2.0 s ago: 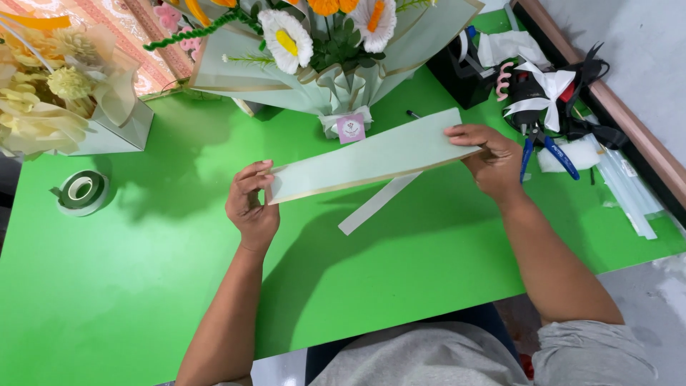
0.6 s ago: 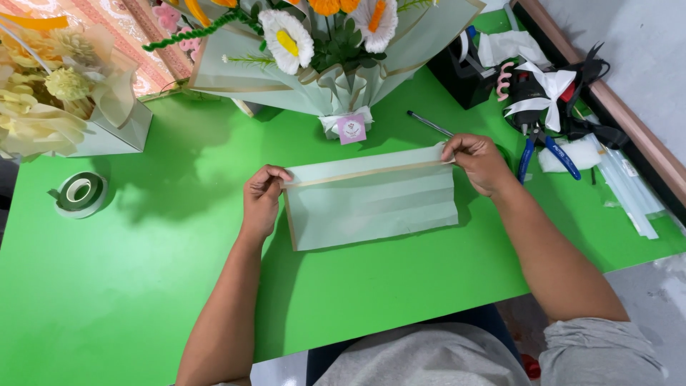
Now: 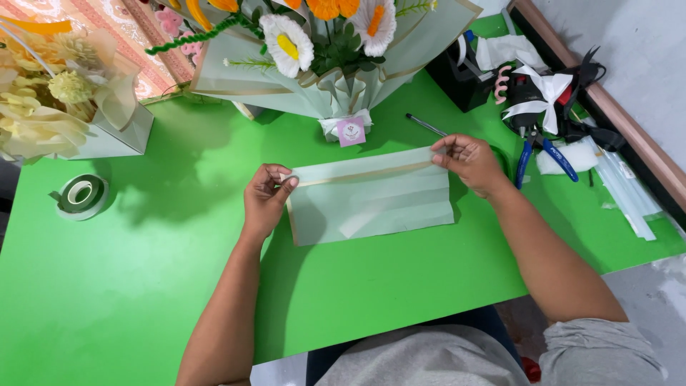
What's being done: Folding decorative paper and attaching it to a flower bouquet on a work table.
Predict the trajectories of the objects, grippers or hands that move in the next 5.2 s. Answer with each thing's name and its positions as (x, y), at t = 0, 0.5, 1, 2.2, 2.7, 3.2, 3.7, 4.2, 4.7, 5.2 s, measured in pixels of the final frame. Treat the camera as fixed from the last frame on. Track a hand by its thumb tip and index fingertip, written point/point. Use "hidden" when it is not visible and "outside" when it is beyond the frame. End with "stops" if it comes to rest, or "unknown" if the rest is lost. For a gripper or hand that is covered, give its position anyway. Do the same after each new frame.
pale green wrapping paper sheet with gold border: (370, 197) (372, 197) (374, 195) (378, 191) (375, 193) (379, 193) (376, 191) (373, 187) stops
left hand: (293, 179)/(288, 173) (295, 180)/(297, 178) (296, 186)/(297, 173) (300, 185)/(300, 181) (297, 183)/(301, 180) (303, 192)/(310, 185) (300, 193)/(305, 185) (297, 190)/(302, 181) (290, 187)/(299, 184) (300, 186)/(296, 178)
right hand: (431, 161)/(432, 147) (434, 158)/(431, 153) (433, 166)/(432, 149) (437, 150)/(438, 146) (436, 154)/(437, 139) (436, 159)/(432, 152) (436, 164)/(442, 125) (444, 161)/(437, 155) (444, 155)/(438, 154) (433, 160)/(432, 154)

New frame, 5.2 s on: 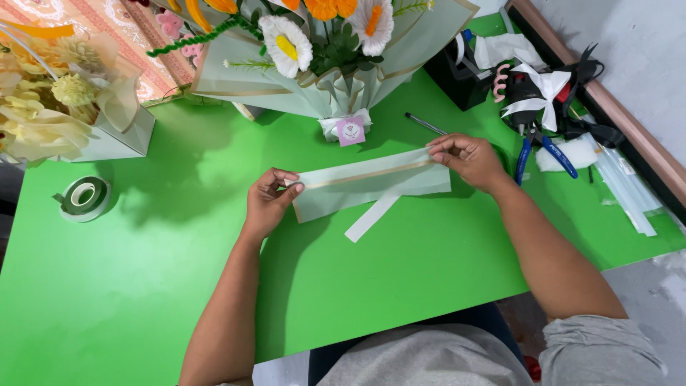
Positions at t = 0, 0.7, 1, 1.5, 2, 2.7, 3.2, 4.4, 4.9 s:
left hand: (301, 186)/(296, 178) (296, 184)/(301, 176) (297, 187)/(299, 171) (296, 189)/(296, 194) (300, 191)/(308, 188) (303, 191)/(302, 178) (300, 184)/(299, 177) (299, 192)/(310, 193) (306, 199)/(308, 192)

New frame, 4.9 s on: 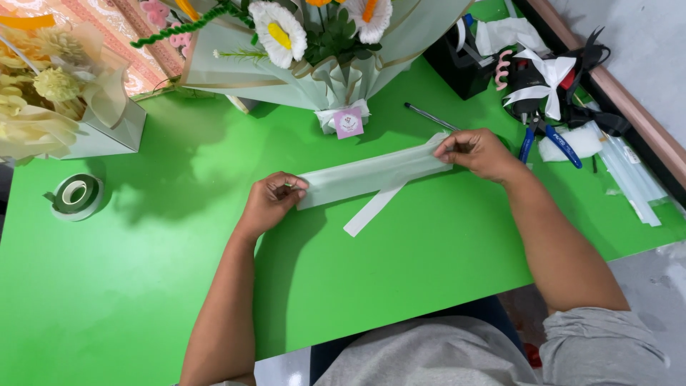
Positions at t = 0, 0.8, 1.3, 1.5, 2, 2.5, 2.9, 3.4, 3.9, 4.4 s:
pale green wrapping paper sheet with gold border: (373, 175) (371, 172) (371, 168) (375, 166) (370, 169) (369, 176) (364, 180) stops
left hand: (303, 194)/(305, 188) (296, 191)/(299, 182) (287, 180)/(292, 184) (299, 183)/(294, 180) (298, 184)/(303, 172) (320, 196)/(325, 175) (379, 185)/(375, 163) (370, 186)/(365, 169) stops
right hand: (439, 160)/(436, 154) (440, 153)/(437, 147) (445, 151)/(444, 148) (453, 150)/(438, 147) (430, 160)/(428, 138) (422, 165)/(414, 159) (419, 168)/(411, 162) (413, 183)/(409, 163) (411, 172)/(410, 165) (412, 172)/(408, 167)

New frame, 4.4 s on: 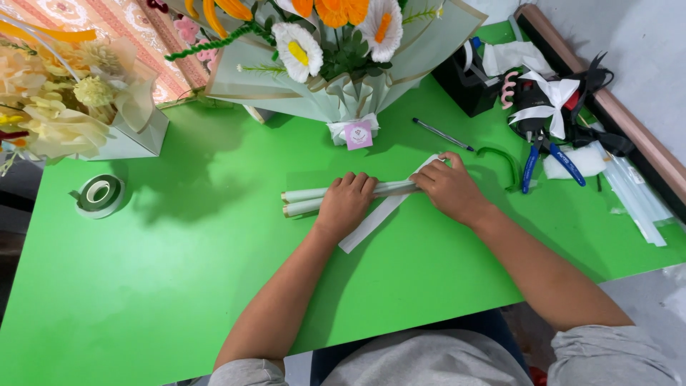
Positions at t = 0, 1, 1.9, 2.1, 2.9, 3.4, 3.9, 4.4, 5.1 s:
pale green wrapping paper sheet with gold border: (367, 191) (419, 77) (473, 93) (463, 91) (481, 59) (481, 47) (485, 54) (479, 83) (471, 126)
left hand: (374, 198)/(371, 185) (403, 195)/(397, 182) (395, 193)/(398, 182) (392, 192)/(396, 183) (364, 179)/(373, 171) (357, 178)/(365, 173) (355, 178)/(363, 174) (337, 172)/(343, 163) (338, 171)/(345, 164)
right hand: (418, 185)/(415, 180) (404, 186)/(398, 164) (396, 187)/(396, 180) (398, 184)/(396, 178) (414, 135)/(416, 127) (400, 113)/(398, 101) (404, 128)/(398, 118) (402, 155)/(391, 157) (395, 119)/(397, 113)

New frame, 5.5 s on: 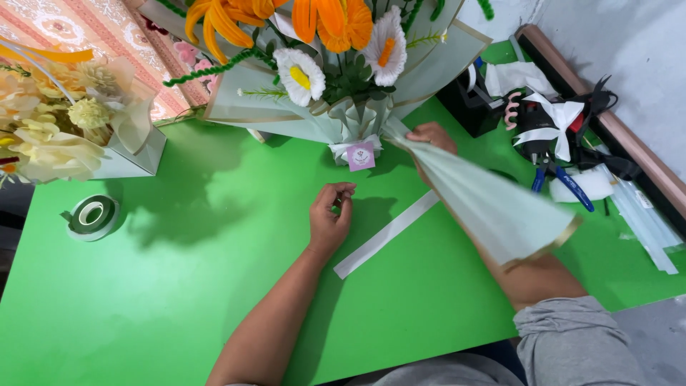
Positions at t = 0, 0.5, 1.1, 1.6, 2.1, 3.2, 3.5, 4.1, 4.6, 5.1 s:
pale green wrapping paper sheet with gold border: (482, 196) (398, 245) (366, 211) (337, 233) (330, 242) (353, 243) (319, 244) (288, 228) (244, 233) (250, 236)
left hand: (346, 196)/(353, 189) (346, 185)/(349, 178) (309, 176)/(305, 172) (299, 172)/(292, 162) (310, 191)/(309, 164) (298, 188)/(284, 166) (268, 189)/(257, 171) (321, 212)/(303, 189) (281, 223)/(268, 190) (309, 163)/(297, 145)
right hand: (405, 144)/(409, 137) (362, 190)/(355, 190) (355, 218)/(346, 176) (345, 212)/(340, 217) (356, 187)/(355, 171) (371, 216)/(369, 195) (370, 219)/(365, 196) (370, 217)/(362, 203) (370, 217)/(361, 207) (400, 174)/(394, 166)

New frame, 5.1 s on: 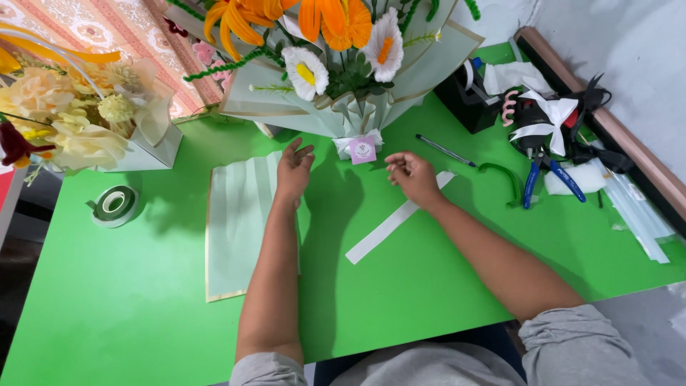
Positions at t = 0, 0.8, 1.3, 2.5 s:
white satin ribbon bow: (553, 124) (553, 124) (553, 124) (424, 143)
left hand: (310, 157)/(298, 140) (353, 157)/(343, 134) (342, 160)/(330, 133) (309, 151)/(303, 145)
right hand: (395, 167)/(390, 160) (390, 123)/(392, 128) (441, 115)/(447, 103) (438, 149)/(434, 144)

